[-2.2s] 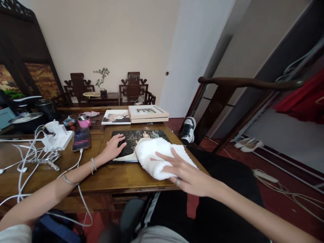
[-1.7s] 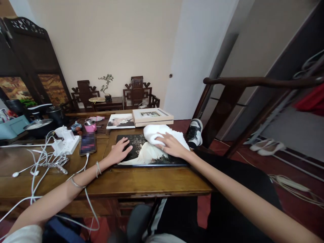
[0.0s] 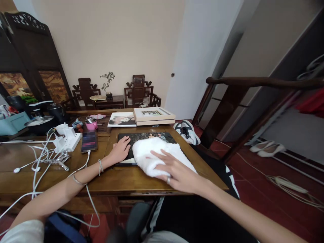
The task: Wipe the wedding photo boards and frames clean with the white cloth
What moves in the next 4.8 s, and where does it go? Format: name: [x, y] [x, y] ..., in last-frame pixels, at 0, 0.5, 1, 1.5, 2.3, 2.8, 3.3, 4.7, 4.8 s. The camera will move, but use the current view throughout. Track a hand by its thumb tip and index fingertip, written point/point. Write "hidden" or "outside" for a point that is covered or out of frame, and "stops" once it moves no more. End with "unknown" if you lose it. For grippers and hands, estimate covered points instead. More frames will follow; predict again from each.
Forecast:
white cloth: [159, 157] [155, 135] [165, 141] [167, 144] [168, 144] [162, 134] [156, 155] [159, 145] [156, 153]
right hand: [159, 176]/[151, 174] [147, 142]/[144, 139] [166, 150]/[163, 148] [165, 157]/[160, 154] [163, 156]/[158, 154] [154, 139]/[152, 138] [161, 174]/[159, 174] [152, 156]/[146, 154] [154, 169]/[147, 169]

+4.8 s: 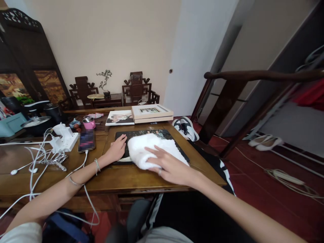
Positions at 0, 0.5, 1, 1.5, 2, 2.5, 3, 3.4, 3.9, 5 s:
white cloth: [153, 151] [160, 132] [157, 145] [160, 150] [168, 134] [152, 147] [150, 148] [162, 131] [169, 147] [166, 149]
right hand: [151, 167]/[145, 166] [152, 138]/[150, 138] [158, 159]/[153, 157] [158, 167]/[151, 166] [161, 140]/[157, 139] [153, 160]/[151, 161] [148, 163]/[145, 163] [160, 137]/[159, 139] [170, 162]/[166, 162] [171, 167]/[167, 166]

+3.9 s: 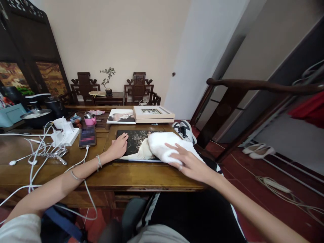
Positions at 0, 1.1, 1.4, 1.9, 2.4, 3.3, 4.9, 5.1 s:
white cloth: [170, 147] [167, 150] [168, 133] [162, 148] [157, 146] [150, 143] [166, 137] [164, 130]
right hand: [171, 163]/[166, 162] [171, 167]/[167, 166] [161, 140]/[157, 138] [166, 164]/[161, 164] [156, 163]/[149, 162] [145, 156]/[141, 155] [169, 138]/[168, 142] [162, 129]/[161, 133]

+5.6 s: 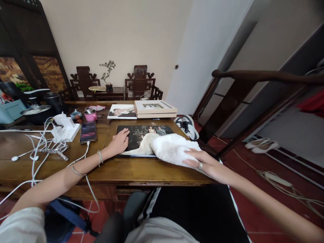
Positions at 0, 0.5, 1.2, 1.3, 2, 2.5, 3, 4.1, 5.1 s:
white cloth: [174, 148] [160, 125] [154, 130] [153, 127] [155, 128] [143, 149] [152, 125] [169, 145] [166, 140]
left hand: [127, 137]/[131, 132] [127, 137]/[131, 132] [127, 137]/[130, 132] [127, 137]/[131, 132] [127, 137]/[131, 132] [124, 128]/[128, 126] [130, 138]/[132, 134] stops
right hand: [183, 159]/[179, 159] [158, 127]/[155, 128] [152, 134]/[149, 134] [148, 130]/[145, 131] [147, 133]/[145, 134] [144, 165]/[141, 165] [144, 124]/[142, 122] [182, 164]/[172, 165] [176, 155]/[166, 153]

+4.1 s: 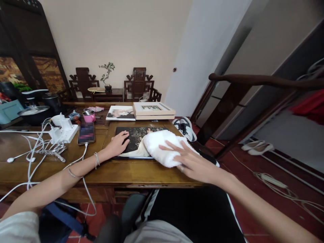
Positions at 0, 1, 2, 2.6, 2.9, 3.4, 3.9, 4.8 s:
white cloth: [167, 147] [164, 142] [165, 140] [166, 149] [160, 135] [159, 149] [151, 127] [159, 126]
right hand: [180, 166]/[170, 167] [174, 157]/[164, 155] [173, 154]/[164, 153] [176, 165]/[167, 166] [164, 146]/[156, 144] [164, 164]/[153, 163] [149, 133]/[142, 130] [164, 136]/[155, 133]

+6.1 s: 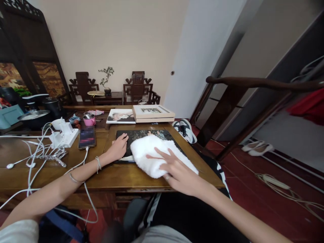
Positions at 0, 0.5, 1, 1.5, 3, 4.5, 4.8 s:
white cloth: [158, 155] [151, 140] [165, 141] [133, 130] [173, 154] [162, 132] [177, 161]
left hand: [126, 142]/[130, 138] [125, 135]/[128, 130] [130, 143]/[132, 140] [130, 144]/[131, 139] stops
right hand: [168, 175]/[157, 177] [151, 151]/[142, 147] [164, 154]/[155, 152] [131, 133]/[125, 131] [181, 169]/[173, 168] [165, 141]/[158, 139] [185, 180]/[176, 178]

